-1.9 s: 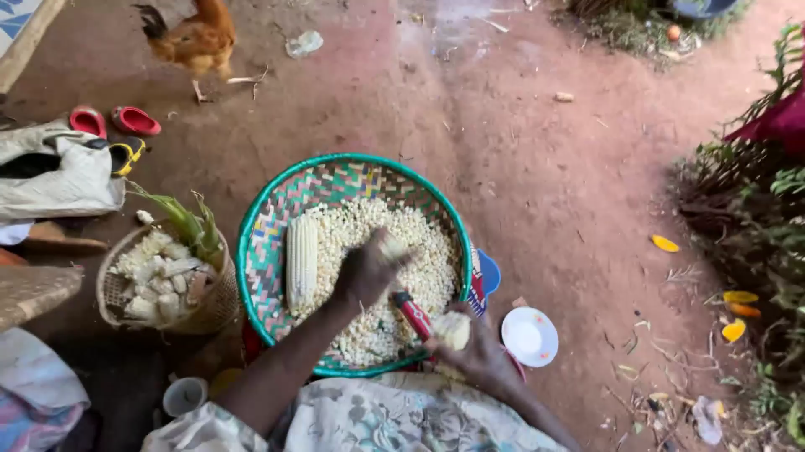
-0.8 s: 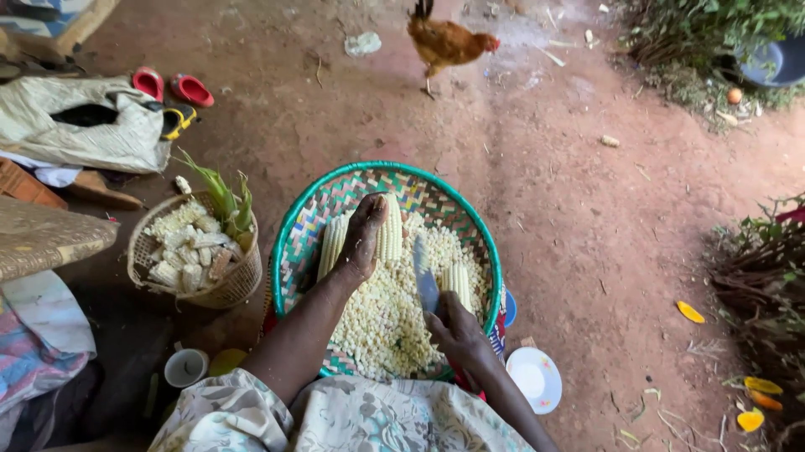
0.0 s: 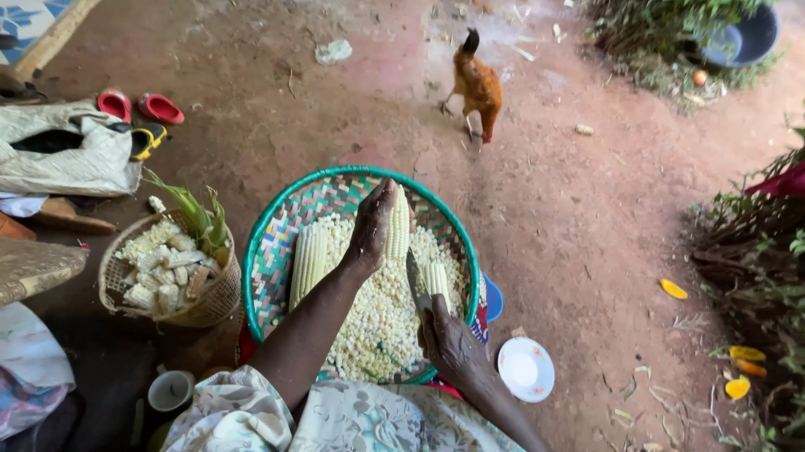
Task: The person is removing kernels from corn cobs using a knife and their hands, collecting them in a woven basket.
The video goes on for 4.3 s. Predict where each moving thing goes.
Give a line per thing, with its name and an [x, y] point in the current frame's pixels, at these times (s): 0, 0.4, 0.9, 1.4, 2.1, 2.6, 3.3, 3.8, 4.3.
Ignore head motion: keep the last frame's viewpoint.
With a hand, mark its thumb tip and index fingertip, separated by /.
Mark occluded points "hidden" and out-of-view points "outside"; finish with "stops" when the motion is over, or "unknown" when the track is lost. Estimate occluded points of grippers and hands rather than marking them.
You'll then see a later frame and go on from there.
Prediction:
knife with red handle: [421, 299] [411, 298] [402, 303] [408, 306] [414, 297] [407, 296] [417, 292] [410, 295] [421, 296]
pale tapered corn cob piece: [396, 222] [394, 226] [390, 234] [382, 229] [397, 241] [396, 243] [403, 244] [404, 247] [397, 249]
left hand: [393, 184]/[402, 203] [390, 191]/[402, 213] [389, 202]/[391, 218] [372, 196]/[387, 213] [393, 210]/[405, 231] [388, 212]/[400, 231] [396, 218]/[396, 203] [396, 219]/[409, 213] [383, 209]/[411, 241]
right hand: [421, 324]/[427, 318] [411, 326]/[413, 312] [404, 330]/[418, 303] [409, 335]/[411, 308] [415, 324]/[421, 309] [404, 312]/[408, 339] [416, 322]/[423, 297] [405, 312]/[411, 343] [420, 324]/[430, 295]

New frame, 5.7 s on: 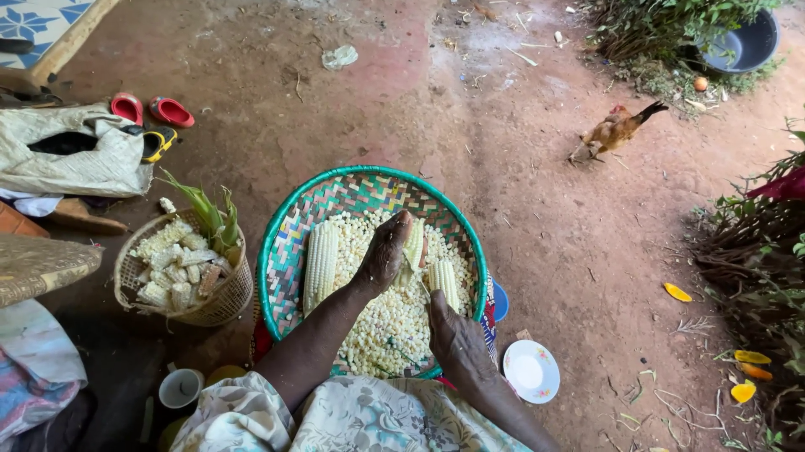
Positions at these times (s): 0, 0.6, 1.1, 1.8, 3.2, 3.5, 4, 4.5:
knife with red handle: [431, 298] [422, 302] stops
pale tapered corn cob piece: [411, 249] [403, 244] [401, 246] [392, 238] [397, 242] [391, 242] [402, 249] [403, 248]
left hand: [410, 214]/[426, 252] [389, 202]/[416, 228] [386, 207]/[418, 242] [372, 196]/[402, 218] [382, 209]/[405, 227] [375, 202]/[405, 222] [394, 211]/[418, 246] [395, 220]/[412, 240]
right hand: [433, 317]/[434, 300] [422, 328]/[429, 305] [414, 325]/[431, 294] [420, 328]/[425, 302] [409, 324]/[411, 336] [422, 326]/[427, 301] [420, 325]/[427, 301] [411, 319]/[410, 305]

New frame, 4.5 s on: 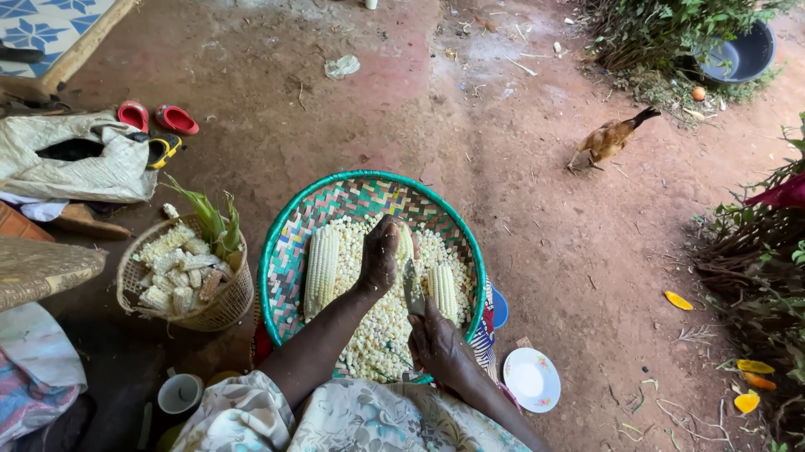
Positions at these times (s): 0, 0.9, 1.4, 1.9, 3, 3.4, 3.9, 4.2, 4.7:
left hand: [395, 223]/[411, 244] [405, 224]/[419, 258] [405, 224]/[421, 248] [394, 212]/[408, 238] [396, 219]/[416, 244] [398, 217]/[419, 251] [405, 217]/[420, 249] [403, 216]/[423, 250] [382, 209]/[409, 236]
right hand: [410, 323]/[410, 309] [419, 321]/[428, 302] [423, 323]/[428, 301] [422, 326]/[430, 320] [423, 321]/[438, 298] [429, 322]/[436, 309] [423, 324]/[435, 297] [426, 323]/[432, 315] [422, 333]/[427, 315]

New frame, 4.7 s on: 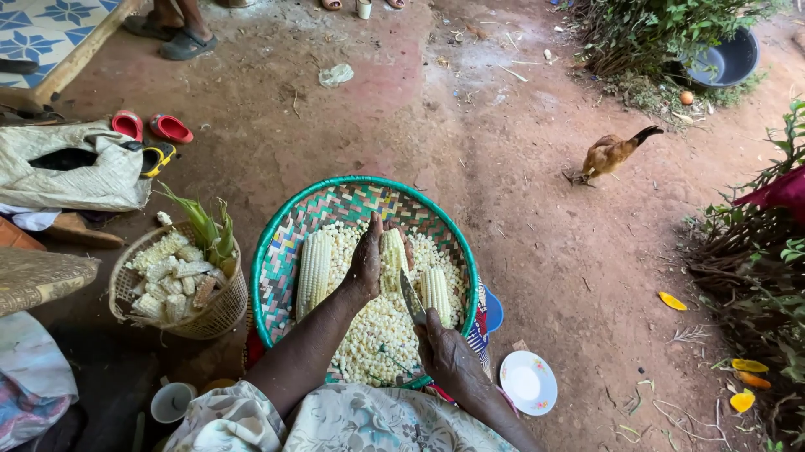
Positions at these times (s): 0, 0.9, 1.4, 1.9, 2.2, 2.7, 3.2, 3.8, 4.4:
left hand: [376, 213]/[403, 239] [365, 218]/[396, 246] [372, 213]/[401, 233] [365, 218]/[394, 234] [365, 213]/[395, 231] [351, 207]/[391, 231] [361, 208]/[390, 231] [359, 214]/[383, 229] [367, 214]/[396, 231]
right hand: [418, 336]/[422, 317] [405, 327]/[408, 328] [414, 319]/[420, 313] [413, 322]/[415, 307] [423, 324]/[429, 311] [413, 326]/[420, 327] [418, 330]/[424, 326] [403, 322]/[402, 328] [415, 328]/[421, 310]

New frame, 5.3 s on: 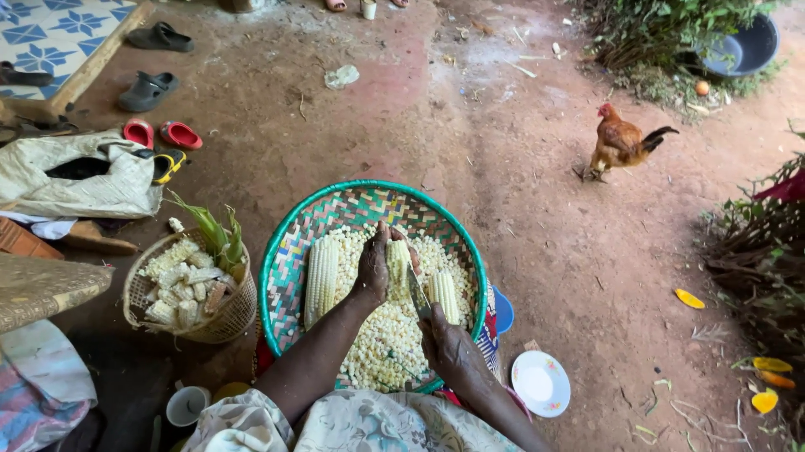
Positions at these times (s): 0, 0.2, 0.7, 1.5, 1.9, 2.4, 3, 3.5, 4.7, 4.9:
knife with red handle: [421, 308] [421, 309] [427, 314] [417, 308] [416, 309] [428, 308] [451, 293] [417, 310] [422, 304] [424, 304]
pale tapered corn cob piece: [398, 269] [399, 273] [397, 276] [396, 269] [398, 274] [396, 271] [422, 263] [394, 246] [406, 250] [405, 249]
left hand: [382, 222]/[404, 241] [385, 224]/[410, 249] [393, 226]/[405, 252] [378, 223]/[403, 246] [386, 228]/[405, 254] [377, 223]/[401, 247] [409, 239]/[436, 254] [370, 219]/[402, 236] [390, 232]/[386, 221] [391, 240]/[398, 232]
right hand: [422, 331]/[426, 308] [419, 334]/[431, 301] [438, 339]/[430, 313] [412, 326]/[414, 325] [417, 328]/[420, 307] [425, 327]/[435, 321] [418, 287]/[436, 270] [418, 324]/[416, 341] [424, 323]/[427, 300] [426, 326]/[437, 298]

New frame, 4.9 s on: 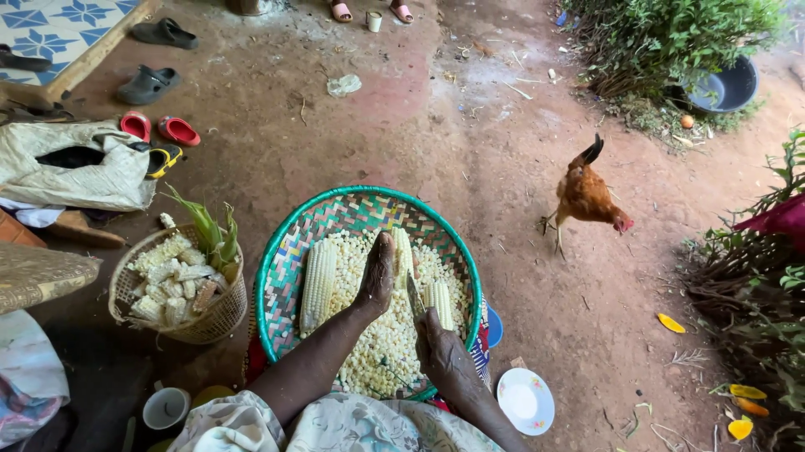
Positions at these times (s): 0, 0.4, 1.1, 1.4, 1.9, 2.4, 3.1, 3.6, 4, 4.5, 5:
pale tapered corn cob piece: [401, 257] [403, 261] [409, 268] [406, 261] [406, 268] [404, 268] [408, 271] [408, 270] [405, 272] stops
left hand: [388, 248]/[395, 240] [392, 245]/[401, 247] [399, 245]/[403, 237] [387, 254]/[393, 237] [396, 247]/[399, 230] [395, 247]/[399, 258] [397, 248]/[412, 250] [398, 248]/[412, 246] [388, 246]/[392, 239] [384, 259]/[390, 236] [402, 249]/[403, 262]
right hand: [418, 335]/[431, 307] [411, 331]/[416, 332] [413, 334]/[419, 307] [410, 338]/[415, 317] [413, 324]/[414, 335] [407, 326]/[414, 301] [418, 324]/[418, 323] [410, 326]/[413, 329] [413, 331]/[421, 303] [414, 333]/[414, 323] [413, 329]/[417, 319]

